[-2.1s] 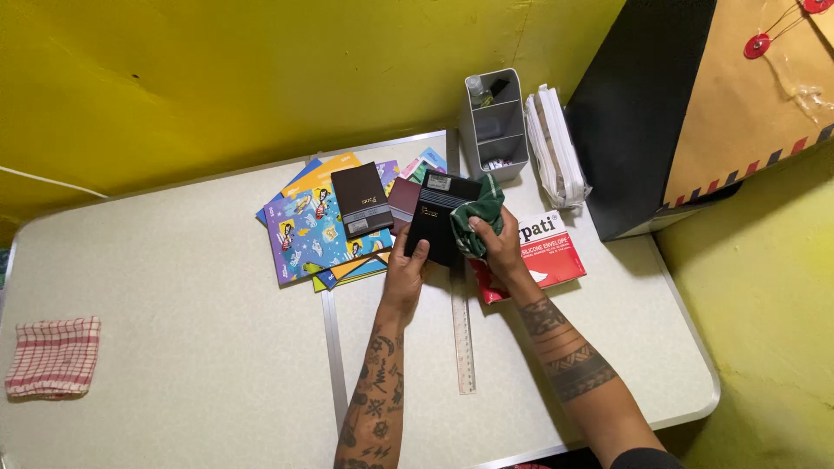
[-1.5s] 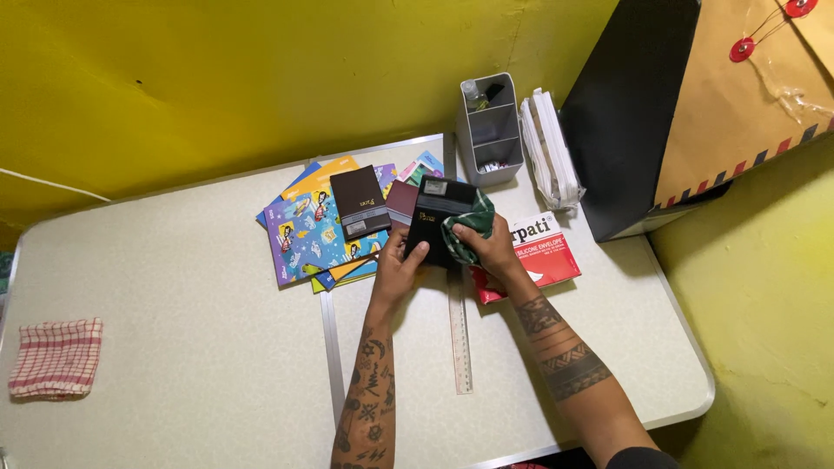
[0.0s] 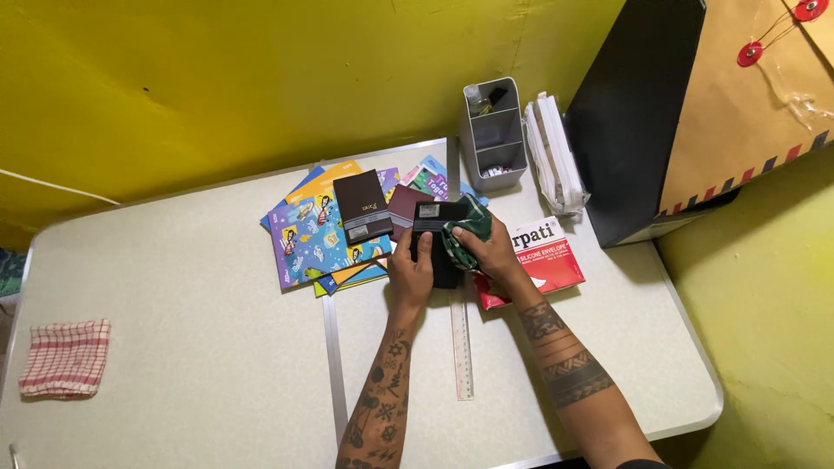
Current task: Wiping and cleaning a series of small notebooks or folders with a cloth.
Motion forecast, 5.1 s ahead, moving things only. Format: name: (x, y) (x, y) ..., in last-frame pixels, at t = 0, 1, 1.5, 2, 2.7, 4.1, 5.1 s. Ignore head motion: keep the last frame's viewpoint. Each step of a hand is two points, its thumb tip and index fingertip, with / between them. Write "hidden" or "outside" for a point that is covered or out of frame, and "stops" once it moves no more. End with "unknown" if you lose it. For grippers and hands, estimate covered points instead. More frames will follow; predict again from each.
small black notebook: (438, 240) (433, 226) (424, 208) (438, 221) (429, 218) (437, 219) (424, 233)
green checked cloth: (467, 231) (460, 240) (456, 235) (473, 229) (454, 247) (471, 230) (455, 228)
left hand: (426, 232)/(426, 226) (419, 221)/(427, 216) (422, 239)/(416, 226) (426, 247)/(423, 230) (419, 244)/(413, 221) (428, 247)/(428, 230) (408, 242)/(422, 245)
right hand: (456, 231)/(456, 216) (447, 238)/(453, 222) (444, 239)/(455, 219) (462, 227)/(465, 211) (441, 250)/(448, 223) (460, 228)/(465, 216) (446, 237)/(457, 203)

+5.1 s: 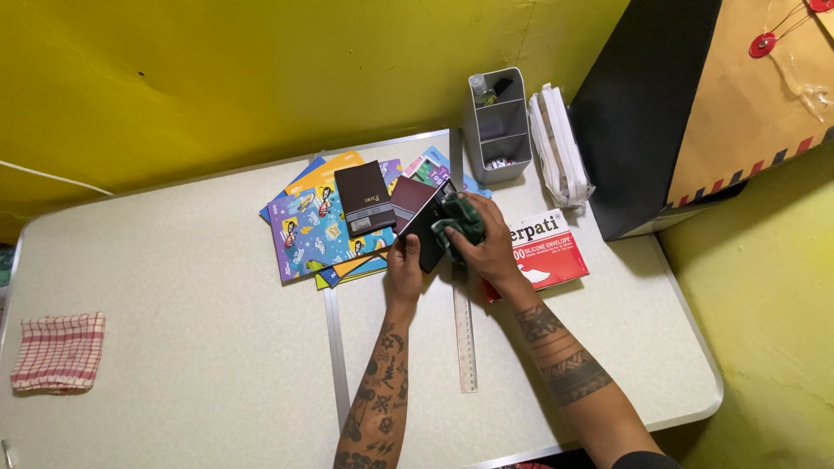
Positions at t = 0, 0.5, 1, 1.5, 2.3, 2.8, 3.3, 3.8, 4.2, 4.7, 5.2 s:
small black notebook: (426, 227) (426, 228) (424, 230) (421, 232) (424, 209) (422, 226) (431, 228) (432, 228) (436, 209) (428, 222) (429, 227)
green checked cloth: (459, 221) (460, 218) (456, 217) (454, 218) (438, 229) (453, 214) (462, 213) (464, 214) (444, 233) (456, 220) (466, 217)
left hand: (411, 236)/(424, 238) (408, 236)/(423, 243) (414, 236)/(421, 234) (398, 236)/(415, 250) (401, 226)/(421, 217) (403, 227)/(421, 226) (413, 229)/(427, 226) (417, 228)/(432, 220) (415, 225)/(435, 220) (411, 226)/(427, 239) (406, 228)/(425, 236)
right hand: (450, 231)/(461, 196) (454, 227)/(467, 194) (450, 232)/(459, 194) (452, 234)/(463, 200) (455, 253)/(443, 221) (463, 238)/(460, 203) (466, 230)/(472, 196) (461, 228)/(474, 188) (443, 258)/(444, 214) (452, 239)/(461, 199) (453, 225)/(473, 192)

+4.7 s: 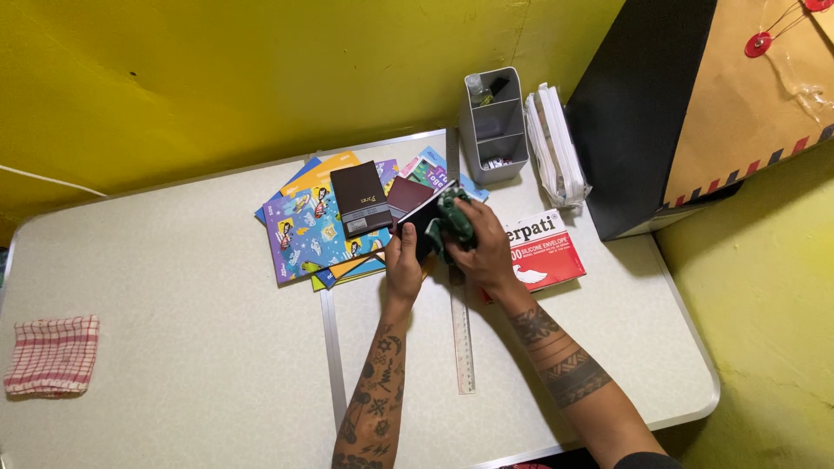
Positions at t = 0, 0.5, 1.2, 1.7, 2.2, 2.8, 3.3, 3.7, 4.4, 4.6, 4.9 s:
small black notebook: (425, 221) (425, 227) (429, 226) (428, 228) (424, 227) (432, 229) (424, 228) (435, 207) (434, 226) stops
green checked cloth: (452, 220) (463, 217) (459, 218) (461, 227) (454, 228) (472, 221) (457, 233) (443, 247) (468, 226) (461, 232) (454, 234)
left hand: (407, 226)/(424, 239) (402, 227)/(421, 236) (411, 227)/(429, 221) (407, 226)/(422, 213) (399, 225)/(416, 213) (412, 226)/(431, 217) (399, 223)/(419, 218) (408, 223)/(427, 223) (413, 226)/(431, 238) (413, 225)/(430, 216) (413, 223)/(428, 232)
right hand: (448, 239)/(458, 198) (450, 225)/(470, 192) (445, 229)/(462, 194) (446, 230)/(461, 199) (446, 236)/(452, 203) (462, 217)/(482, 194) (450, 239)/(456, 206) (440, 256)/(438, 224) (465, 229)/(470, 206) (456, 236)/(460, 211) (447, 239)/(451, 213)

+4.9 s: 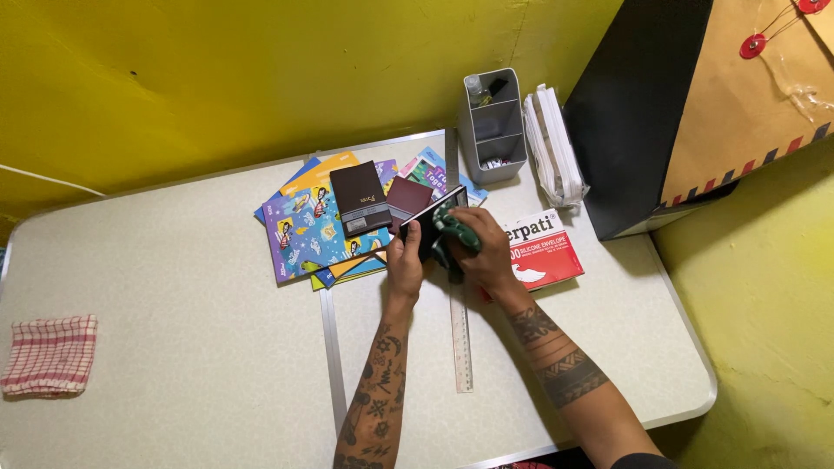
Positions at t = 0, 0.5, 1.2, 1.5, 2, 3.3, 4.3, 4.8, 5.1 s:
small black notebook: (429, 224) (436, 209) (433, 222) (438, 212) (439, 209) (439, 212) (433, 226) stops
left hand: (413, 223)/(428, 232) (404, 224)/(427, 219) (402, 231)/(429, 224) (404, 232)/(423, 223) (409, 228)/(425, 243) (415, 228)/(438, 235) (404, 229)/(428, 226) (403, 228)/(419, 216) (405, 227)/(422, 214)

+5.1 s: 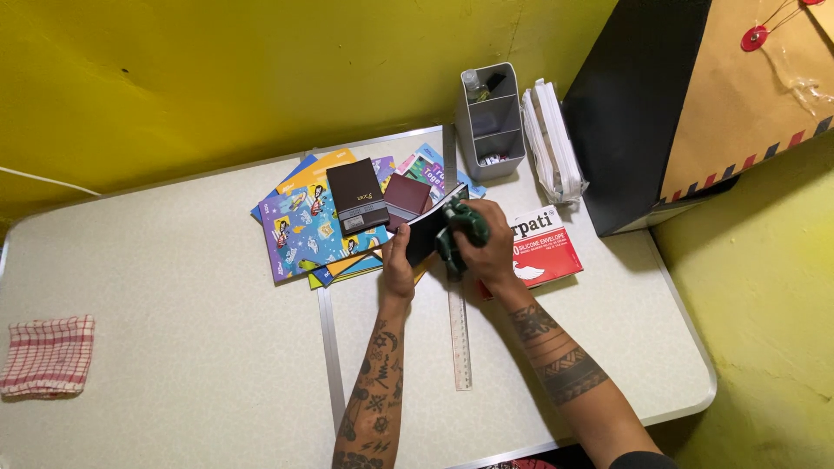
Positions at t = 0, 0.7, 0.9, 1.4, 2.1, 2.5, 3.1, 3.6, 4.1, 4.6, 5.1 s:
small black notebook: (429, 227) (434, 224) (437, 212) (433, 223) (435, 225) (432, 224) (432, 225) (431, 224) (437, 218) (455, 224) (474, 134)
green checked cloth: (463, 228) (464, 229) (450, 239) (460, 230) (467, 223) (459, 230) (460, 228) (458, 232) (466, 225) (487, 215) (524, 209)
left hand: (402, 224)/(419, 211) (412, 222)/(436, 227) (406, 222)/(426, 235) (408, 224)/(431, 239) (411, 224)/(431, 238) (408, 223)/(429, 234) (407, 222)/(429, 231) (406, 221)/(432, 227) (412, 222)/(432, 234) (449, 244)/(436, 221) (457, 117)/(453, 100)
right hand: (455, 231)/(462, 203) (457, 231)/(465, 203) (445, 245)/(446, 215) (453, 234)/(460, 205) (462, 225)/(470, 198) (453, 232)/(459, 205) (454, 230)/(463, 202) (451, 234)/(459, 205) (459, 227)/(467, 199) (481, 209)/(493, 194) (521, 195)/(531, 183)

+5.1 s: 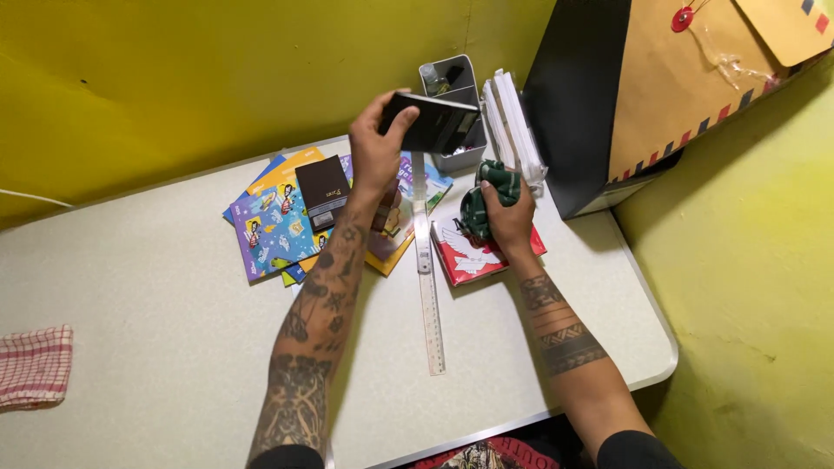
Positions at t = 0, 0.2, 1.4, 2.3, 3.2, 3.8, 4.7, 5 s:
small black notebook: (431, 124) (462, 87) (450, 93) (467, 110) stops
green checked cloth: (489, 195) (487, 197) (485, 196) (485, 197) (483, 196) (445, 206) (447, 209) (417, 230)
small dark brown notebook: (323, 193) (323, 193) (323, 193) (323, 193) (323, 193) (337, 198) (413, 204) (417, 196)
long metal ruler: (425, 264) (425, 264) (425, 264) (425, 264) (425, 264) (425, 264) (425, 264) (434, 280)
left hand: (413, 108)/(409, 92) (458, 80)/(458, 57) (447, 101)/(438, 83) (454, 136)/(443, 89) (419, 201)/(400, 170) (371, 225)/(350, 208) (405, 225)/(410, 205) (392, 224)/(411, 220)
right hand: (485, 182)/(495, 170) (483, 186)/(494, 173) (482, 186)/(493, 173) (479, 184)/(490, 174) (483, 185)/(492, 174) (439, 197)/(446, 181) (436, 201)/(443, 185) (406, 234)/(409, 202)

